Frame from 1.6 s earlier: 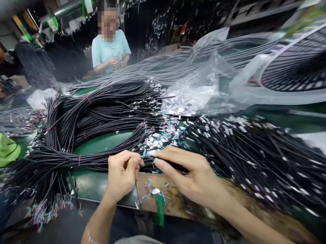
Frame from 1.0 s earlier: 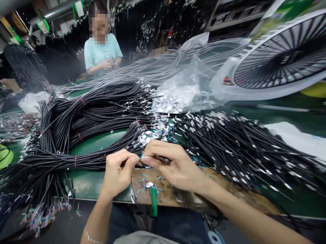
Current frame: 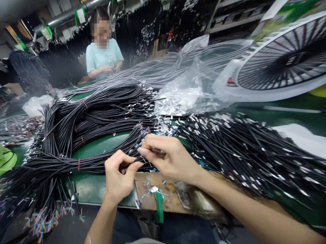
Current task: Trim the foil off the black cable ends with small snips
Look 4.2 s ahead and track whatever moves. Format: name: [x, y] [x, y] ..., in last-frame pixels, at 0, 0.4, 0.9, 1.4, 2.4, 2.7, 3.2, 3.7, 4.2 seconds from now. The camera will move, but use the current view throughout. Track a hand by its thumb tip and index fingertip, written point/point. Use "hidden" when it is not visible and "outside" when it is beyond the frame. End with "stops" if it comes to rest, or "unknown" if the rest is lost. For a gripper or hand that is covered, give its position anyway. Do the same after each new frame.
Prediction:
small dark snips: [158, 152] [172, 149] [166, 156] [166, 151] [173, 153] [167, 169] [169, 157] [169, 161] [167, 162]
left hand: [139, 159]/[137, 166] [138, 156]/[134, 165] [141, 157]/[142, 159] [140, 156]/[139, 161] [133, 154]/[137, 163] [137, 158]/[142, 166] [133, 158]/[137, 162] stops
right hand: [142, 148]/[151, 158] [149, 143]/[150, 149] [150, 151]/[151, 159] [147, 149]/[160, 168] [153, 148]/[144, 146] [159, 156]/[149, 157] [152, 152]/[140, 149] [150, 154]/[141, 158] [147, 155]/[139, 161]

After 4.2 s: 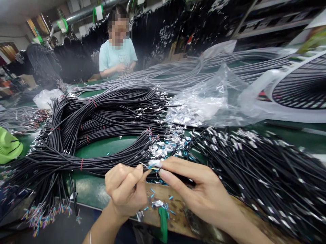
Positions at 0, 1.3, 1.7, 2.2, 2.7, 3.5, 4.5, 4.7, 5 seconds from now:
small dark snips: [181, 179] [185, 178] [188, 174] [185, 163] [177, 170] [181, 177] [184, 169] [185, 167] [186, 163]
black cable with foil end: [133, 170] [136, 169] [133, 170] [140, 175] [137, 172] [138, 176] [141, 176] [139, 177] [131, 172]
left hand: [140, 167]/[147, 172] [140, 164]/[144, 169] [140, 165]/[145, 173] [150, 171]/[153, 175] [149, 169]/[147, 177] [153, 172]/[148, 180] [151, 174]/[150, 183] [148, 174]/[150, 185] [143, 167]/[143, 175]
right hand: [158, 167]/[147, 171] [163, 163]/[150, 165] [160, 164]/[159, 168] [158, 166]/[165, 173] [163, 158]/[165, 173] [164, 163]/[174, 180] unknown

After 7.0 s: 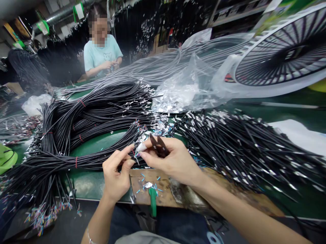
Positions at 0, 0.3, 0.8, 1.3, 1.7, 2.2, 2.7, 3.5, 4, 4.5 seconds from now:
small dark snips: [159, 147] [163, 158] [163, 151] [171, 154] [202, 104] [187, 128] [178, 146] [181, 145] [176, 152] [177, 152]
black cable with foil end: [124, 160] [122, 158] [125, 158] [113, 152] hidden hidden hidden hidden hidden hidden
black cable with foil end: hidden hidden hidden hidden hidden [127, 145] [137, 147] stops
left hand: [130, 158]/[133, 145] [128, 156]/[131, 145] [135, 157]/[136, 147] [121, 149]/[125, 145] [123, 155]/[127, 154] [132, 144]/[134, 141] [146, 146]/[149, 145] [142, 144]/[145, 144] [139, 144]/[144, 144] [142, 142]/[145, 143]
right hand: [141, 151]/[141, 156] [142, 154]/[141, 159] [140, 151]/[140, 147] [149, 147]/[143, 142] [170, 104]/[161, 114] [169, 121]/[163, 135] [159, 138]/[154, 141] [158, 141]/[154, 130] [158, 142]/[152, 153] [158, 143]/[151, 148]

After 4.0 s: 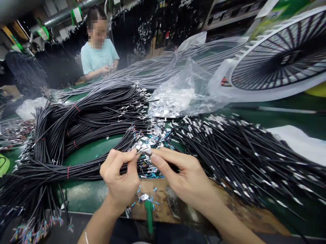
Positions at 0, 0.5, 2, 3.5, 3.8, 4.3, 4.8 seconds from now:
small dark snips: [171, 165] [172, 165] [165, 163] [173, 149] [169, 147] [168, 160] [170, 160]
black cable with foil end: [129, 159] [129, 157] [127, 168] [127, 160] [128, 157] [128, 154] [134, 160]
left hand: [133, 154]/[137, 155] [136, 153]/[139, 153] [139, 161]/[143, 173] [140, 157]/[139, 164] [135, 151]/[135, 156] [140, 155]/[138, 151] [137, 155]/[139, 162]
right hand: [152, 153]/[146, 165] [152, 154]/[146, 159] [140, 160]/[142, 158] [149, 156]/[137, 146] [151, 152]/[141, 138] [148, 154]/[140, 141] [151, 159]/[141, 148]

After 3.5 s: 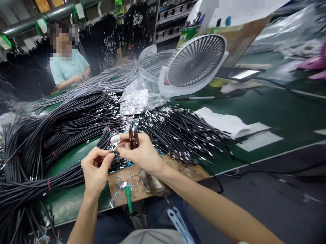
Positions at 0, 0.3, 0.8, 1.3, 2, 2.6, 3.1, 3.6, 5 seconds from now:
small dark snips: [133, 139] [133, 139] [134, 148] [134, 148] [128, 149] [130, 150] [130, 156] [125, 145] [129, 142]
black cable with foil end: [103, 157] [104, 154] [104, 152] [109, 156] [104, 156] [106, 159] [105, 163] [110, 167] [100, 156]
left hand: [113, 152]/[113, 158] [109, 148]/[110, 152] [113, 150]/[114, 148] [111, 151]/[115, 156] [107, 152]/[111, 152] [113, 156]/[115, 155] [112, 155]/[115, 175] [118, 161]/[122, 164] [106, 152]/[108, 152]
right hand: [118, 148]/[109, 143] [120, 145]/[112, 136] [119, 147]/[112, 138] [121, 151]/[113, 144] [117, 145]/[115, 152] [115, 146]/[120, 154] [117, 151]/[119, 161] [113, 160]/[128, 162] [114, 141]/[118, 147]

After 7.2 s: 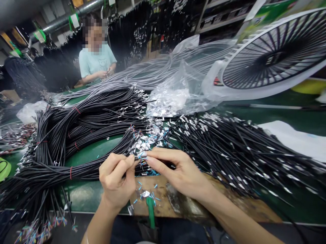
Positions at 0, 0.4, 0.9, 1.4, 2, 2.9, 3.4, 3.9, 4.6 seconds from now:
small dark snips: [167, 163] [166, 163] [163, 158] [161, 161] [151, 166] [172, 150] [164, 147] [168, 152] [173, 145]
left hand: [132, 160]/[138, 161] [131, 159]/[134, 163] [133, 158]/[137, 165] [136, 160]/[138, 161] [129, 156]/[134, 166] [135, 158]/[136, 167] [138, 159]/[138, 175] [137, 161]/[133, 168] [134, 155]/[133, 174]
right hand: [143, 156]/[139, 165] [145, 156]/[136, 157] [143, 154]/[148, 161] [141, 155]/[144, 163] [142, 159]/[141, 167] [151, 141]/[157, 155] [139, 154]/[149, 166] [151, 141]/[156, 153] [153, 140]/[154, 152]

